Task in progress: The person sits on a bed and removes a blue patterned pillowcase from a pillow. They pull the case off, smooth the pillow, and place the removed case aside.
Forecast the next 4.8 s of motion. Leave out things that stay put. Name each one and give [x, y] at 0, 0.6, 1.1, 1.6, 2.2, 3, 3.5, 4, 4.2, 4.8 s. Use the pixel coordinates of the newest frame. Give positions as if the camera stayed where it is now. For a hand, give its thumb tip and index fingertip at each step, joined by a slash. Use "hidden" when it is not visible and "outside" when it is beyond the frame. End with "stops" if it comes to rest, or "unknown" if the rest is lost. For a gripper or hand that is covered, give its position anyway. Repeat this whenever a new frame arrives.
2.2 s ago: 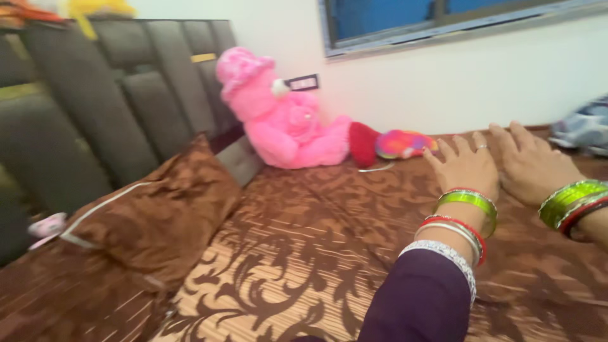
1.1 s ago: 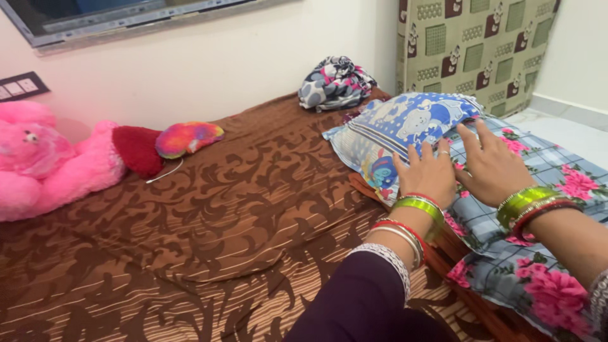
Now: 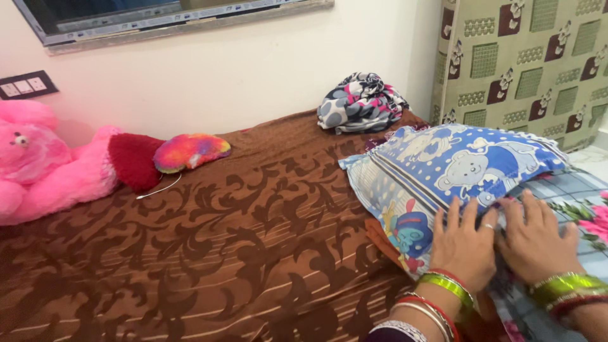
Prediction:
blue teddy-print pillowcase: [447, 173] [447, 173] [429, 165] [386, 191] [313, 245] [124, 337] outside outside outside outside
left hand: [486, 244]/[493, 208] [448, 230]/[433, 182] [431, 230]/[423, 189] [359, 244]/[376, 214] [287, 250]/[300, 241] [135, 323]/[147, 311] outside/[85, 324] outside/[94, 339] outside outside
right hand: [496, 235]/[507, 201] [460, 224]/[452, 176] [441, 227]/[442, 186] [439, 238]/[417, 201] [343, 272]/[341, 249] outside outside outside outside outside

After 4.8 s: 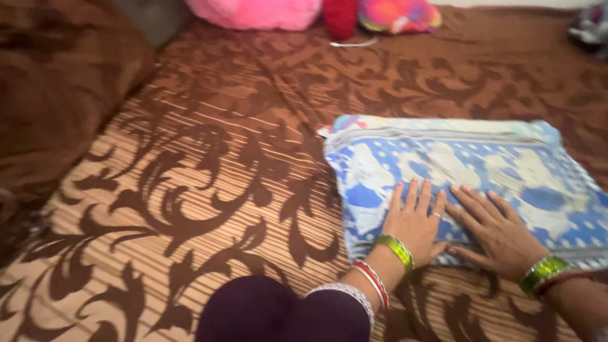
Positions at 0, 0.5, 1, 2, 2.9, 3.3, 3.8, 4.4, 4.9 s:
blue teddy-print pillowcase: [461, 181] [480, 190] [487, 205] [477, 232] outside [556, 182] [545, 256] [508, 256] [484, 238]
left hand: [445, 244]/[440, 189] [502, 212]/[504, 187] [498, 233]/[507, 212] [574, 318]/[554, 269] outside [487, 175]/[523, 170] [416, 250]/[412, 281] [403, 256]/[396, 282] [413, 256]/[369, 253]
right hand: [451, 249]/[445, 201] [555, 246]/[541, 193] [547, 259]/[541, 234] [557, 268]/[587, 270] outside outside/[586, 197] outside/[471, 288] [459, 315]/[464, 304] [472, 264]/[483, 261]

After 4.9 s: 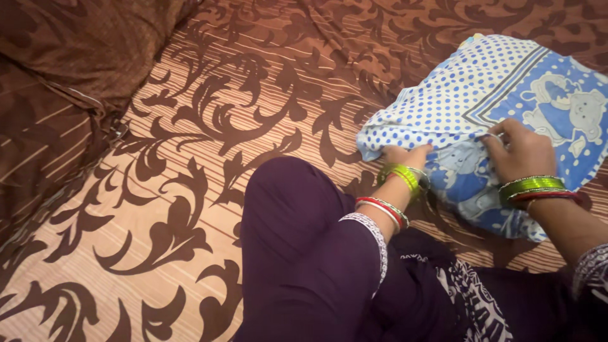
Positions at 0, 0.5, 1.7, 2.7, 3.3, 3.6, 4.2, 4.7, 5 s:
blue teddy-print pillowcase: [499, 119] [476, 130] [433, 98] [442, 87] [447, 66] [464, 64] [516, 103] [534, 106] [543, 106]
pale yellow pillow: hidden [423, 161] [428, 167] [423, 157] [419, 147] [433, 146] [424, 137] [432, 137] [442, 135]
left hand: [432, 144]/[393, 150] [391, 115]/[397, 140] [376, 115]/[369, 111] [412, 84]/[401, 87] [401, 89]/[395, 83] [407, 97]/[403, 87] [466, 204]/[479, 157] [495, 178]/[498, 158] [526, 167]/[516, 138]
right hand: [482, 136]/[494, 135] [423, 187]/[416, 185] [386, 131]/[379, 111] [388, 119]/[394, 104] [432, 114]/[414, 92] [453, 108]/[437, 89] [481, 163]/[473, 133] [518, 166]/[511, 144] [539, 169]/[555, 155]

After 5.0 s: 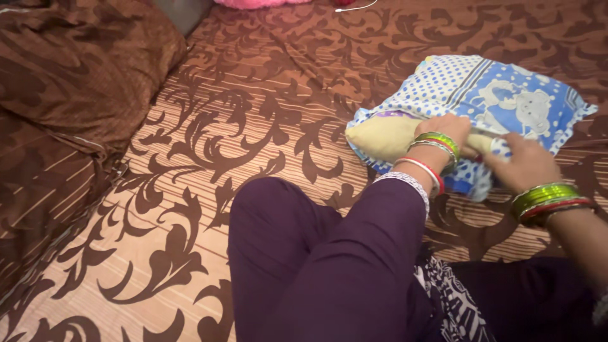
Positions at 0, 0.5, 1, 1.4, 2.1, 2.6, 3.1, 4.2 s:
blue teddy-print pillowcase: [480, 103] [474, 117] [478, 85] [449, 78] [474, 94] [452, 83] [417, 75] [399, 75]
pale yellow pillow: [399, 138] [394, 151] [408, 133] [434, 125] [447, 179] [434, 169] [414, 153] [406, 154]
left hand: [473, 158]/[462, 133] [470, 181]/[476, 172] [485, 120]/[487, 122] [471, 87]/[470, 91] [469, 173]/[474, 160] [396, 126]/[398, 122] [366, 113]/[381, 104] [376, 110]/[366, 105]
right hand: [488, 158]/[502, 145] [476, 199]/[472, 167] [513, 154]/[513, 105] [553, 109]/[540, 64] [483, 147]/[477, 133] [428, 124]/[405, 113] [434, 114]/[424, 110] [386, 110]/[377, 104]

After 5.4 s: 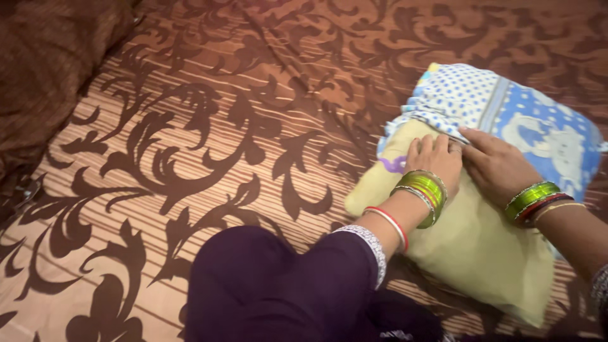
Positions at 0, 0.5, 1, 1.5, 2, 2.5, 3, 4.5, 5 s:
blue teddy-print pillowcase: [503, 123] [524, 127] [544, 125] [523, 130] [571, 114] outside [526, 106] [510, 77] [542, 146]
pale yellow pillow: [461, 223] [460, 210] [477, 208] [482, 213] [501, 213] outside [562, 278] [535, 240] [499, 274]
left hand: [449, 170]/[451, 148] [537, 200]/[532, 170] [577, 206]/[574, 189] [597, 252]/[590, 200] outside outside/[577, 66] [570, 182]/[475, 124] [494, 137]/[458, 91] [462, 183]/[410, 154]
right hand: [467, 164]/[457, 143] [552, 206]/[544, 181] [581, 196]/[573, 179] [558, 204]/[587, 212] outside [583, 73]/outside [571, 180]/[562, 143] [585, 108]/[560, 91] [486, 197]/[463, 175]

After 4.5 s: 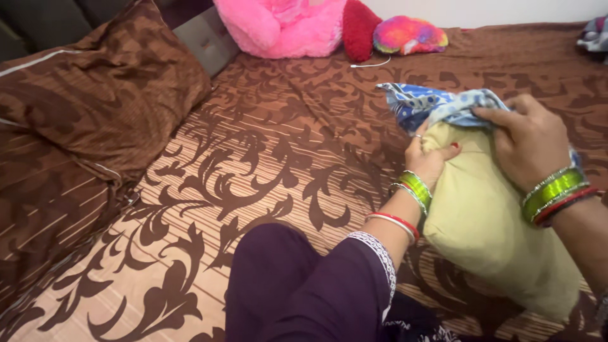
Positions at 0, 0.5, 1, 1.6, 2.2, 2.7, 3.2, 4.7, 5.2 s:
blue teddy-print pillowcase: [451, 106] [505, 157] [472, 137] [483, 145] [483, 150] [486, 151] [489, 149] [556, 108] [526, 85]
pale yellow pillow: [489, 219] [479, 257] [469, 230] [478, 240] [465, 234] [467, 230] [464, 227] [485, 238] [484, 234]
left hand: [458, 147]/[436, 119] [450, 187]/[412, 167] [455, 172]/[448, 141] [475, 189]/[468, 172] [532, 202]/[529, 180] [537, 205]/[533, 183] [532, 200]/[527, 178] [478, 157]/[493, 117] [464, 158]/[474, 121]
right hand: [499, 123]/[482, 114] [465, 195]/[447, 179] [470, 168]/[455, 151] [497, 192]/[477, 174] [546, 199]/[535, 177] [551, 203]/[577, 187] [539, 190]/[575, 198] [507, 135]/[497, 115] [506, 131]/[490, 105]

